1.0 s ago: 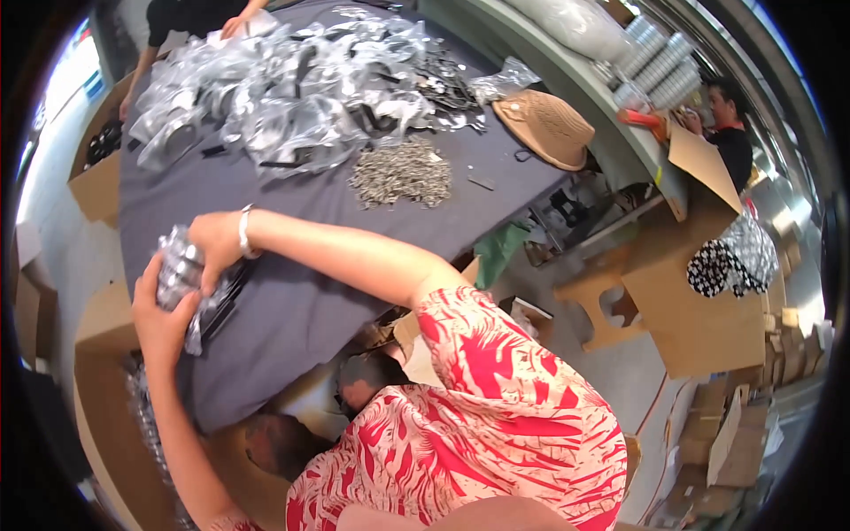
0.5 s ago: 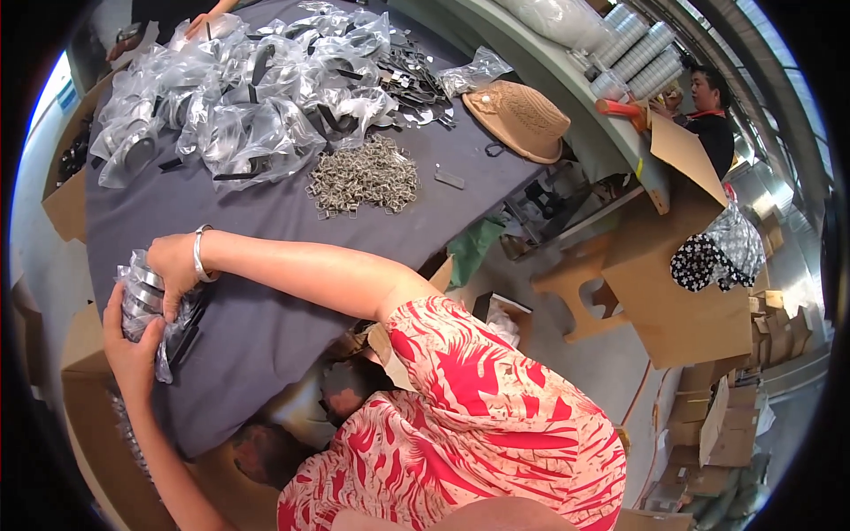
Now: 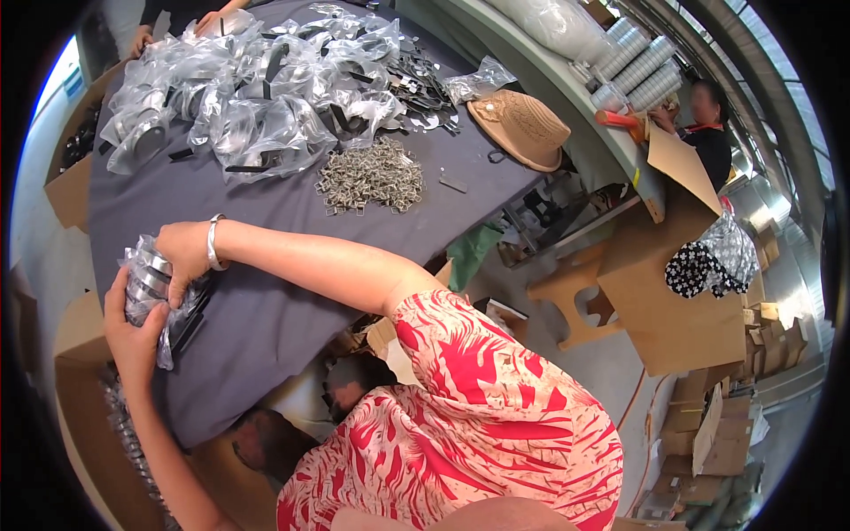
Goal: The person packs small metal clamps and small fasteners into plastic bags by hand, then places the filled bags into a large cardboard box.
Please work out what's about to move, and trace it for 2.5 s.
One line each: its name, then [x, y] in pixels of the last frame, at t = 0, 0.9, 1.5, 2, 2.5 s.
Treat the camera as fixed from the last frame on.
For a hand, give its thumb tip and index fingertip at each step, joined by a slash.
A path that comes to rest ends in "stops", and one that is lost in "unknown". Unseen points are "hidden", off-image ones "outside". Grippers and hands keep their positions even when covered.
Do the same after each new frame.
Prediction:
stack of bagged metal clamps: [157, 289] [131, 303] [109, 437] [142, 478] [156, 481]
left hand: [150, 311]/[124, 268] [139, 335]/[101, 306] [118, 445]/[93, 436] [149, 481]/[129, 476] [163, 486]/[141, 481]
right hand: [181, 308]/[172, 269] [151, 322]/[134, 304] [120, 431]/[112, 428] [151, 473]/[145, 471] [165, 479]/[159, 470]

